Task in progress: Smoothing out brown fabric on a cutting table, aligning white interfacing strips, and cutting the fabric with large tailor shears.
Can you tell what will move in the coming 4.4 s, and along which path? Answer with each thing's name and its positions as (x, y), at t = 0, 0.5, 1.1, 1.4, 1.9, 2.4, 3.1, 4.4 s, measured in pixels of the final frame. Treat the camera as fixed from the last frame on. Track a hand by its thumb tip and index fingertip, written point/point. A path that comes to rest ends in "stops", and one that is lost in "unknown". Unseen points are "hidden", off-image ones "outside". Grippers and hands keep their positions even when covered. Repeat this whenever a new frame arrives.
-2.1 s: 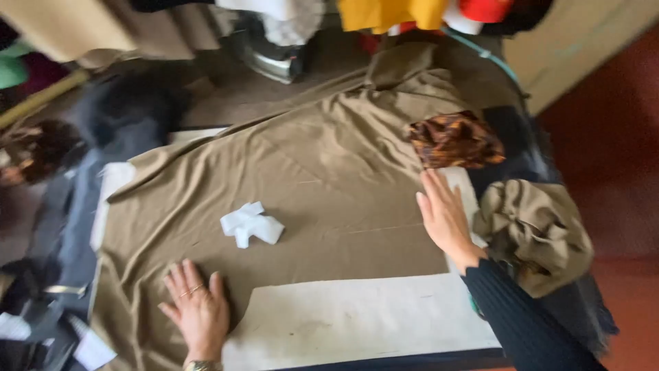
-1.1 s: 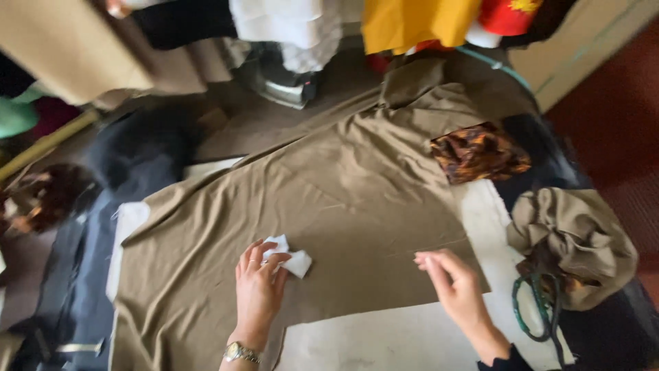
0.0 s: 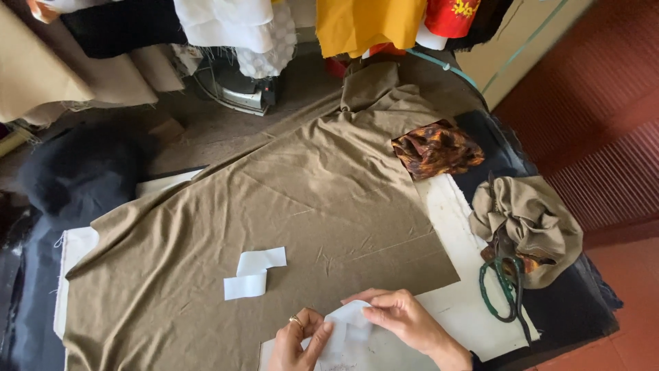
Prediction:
large brown fabric: (270, 232) (270, 232) (270, 232) (270, 232) (270, 232) (270, 232) (270, 232) (288, 226)
white interfacing strip: (345, 316) (353, 331) (353, 345) (352, 353) (334, 354) (334, 347) (373, 319) hidden
left hand: (329, 323)/(321, 337) (338, 339)/(327, 348) (313, 331)/(316, 327) (290, 338)/(293, 344) (282, 349)/(281, 343) outside/(258, 362) outside (134, 234)/(130, 233)
right hand: (362, 310)/(349, 321) (366, 319)/(360, 314) (358, 335)/(352, 350) (367, 346)/(372, 348) (381, 362)/(380, 338) (393, 334)/(396, 335) (413, 289)/(414, 299) unknown

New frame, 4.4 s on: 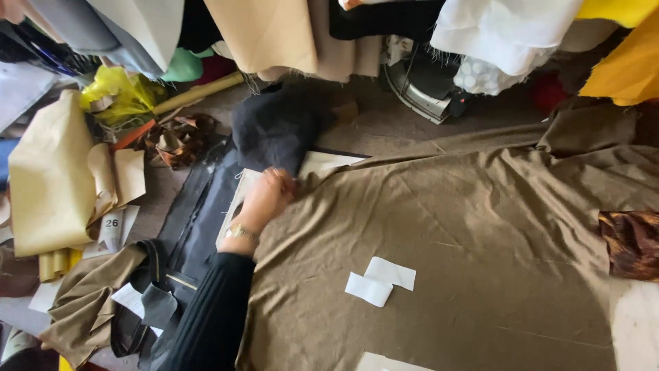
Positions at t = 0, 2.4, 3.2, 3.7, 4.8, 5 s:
large brown fabric: (427, 253) (408, 266) (411, 267) stops
left hand: (291, 196)/(287, 193) outside outside outside outside/(291, 364) (300, 348)/(286, 319)

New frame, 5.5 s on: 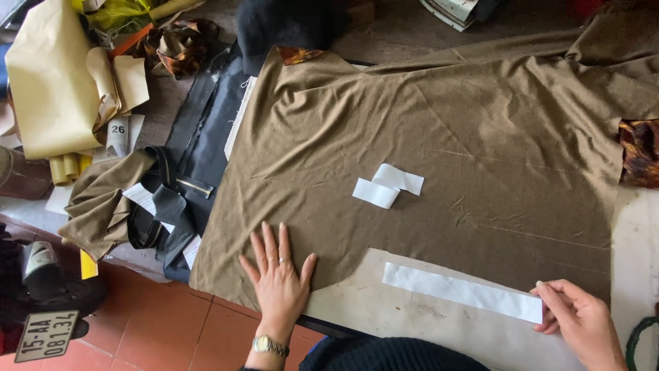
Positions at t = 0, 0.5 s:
left hand: (315, 255)/(283, 224) (327, 205)/(303, 172)

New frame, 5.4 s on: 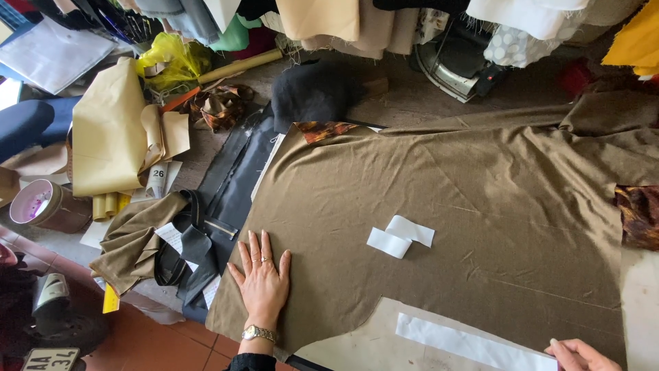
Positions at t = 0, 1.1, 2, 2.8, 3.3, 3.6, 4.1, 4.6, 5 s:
left hand: (288, 252)/(264, 233) (333, 251)/(301, 224) (318, 233)/(279, 214) unknown

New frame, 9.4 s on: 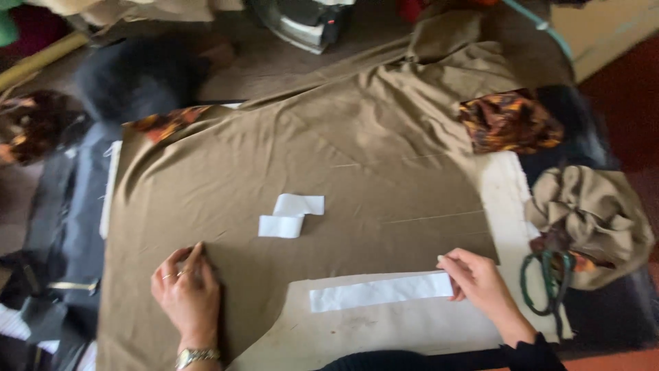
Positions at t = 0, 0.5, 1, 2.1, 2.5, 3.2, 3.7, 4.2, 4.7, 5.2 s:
large brown fabric: (311, 185) (311, 185) (311, 185) (311, 185) (311, 185) (311, 185) (311, 185) (337, 174) (317, 169) (320, 167)
white interfacing strip: (381, 292) (381, 291) (381, 291) (382, 293) (382, 291) (382, 293) (406, 287) hidden hidden hidden
left hand: (198, 258)/(199, 245) (199, 257)/(200, 246) (199, 257)/(201, 247) (200, 261)/(201, 247) (202, 261)/(202, 246) (199, 256)/(199, 244) (194, 234)/(191, 230) (288, 82)/(285, 83) (269, 58)/(266, 57) (229, 27)/(222, 23)
right hand: (443, 262)/(439, 272) (442, 261)/(439, 273) (442, 262)/(440, 273) (443, 263)/(439, 275) (444, 262)/(440, 275) (444, 260)/(440, 273) (460, 239)/(456, 247) (464, 50)/(457, 50) (474, 45)/(469, 46) (479, 99)/(480, 85)

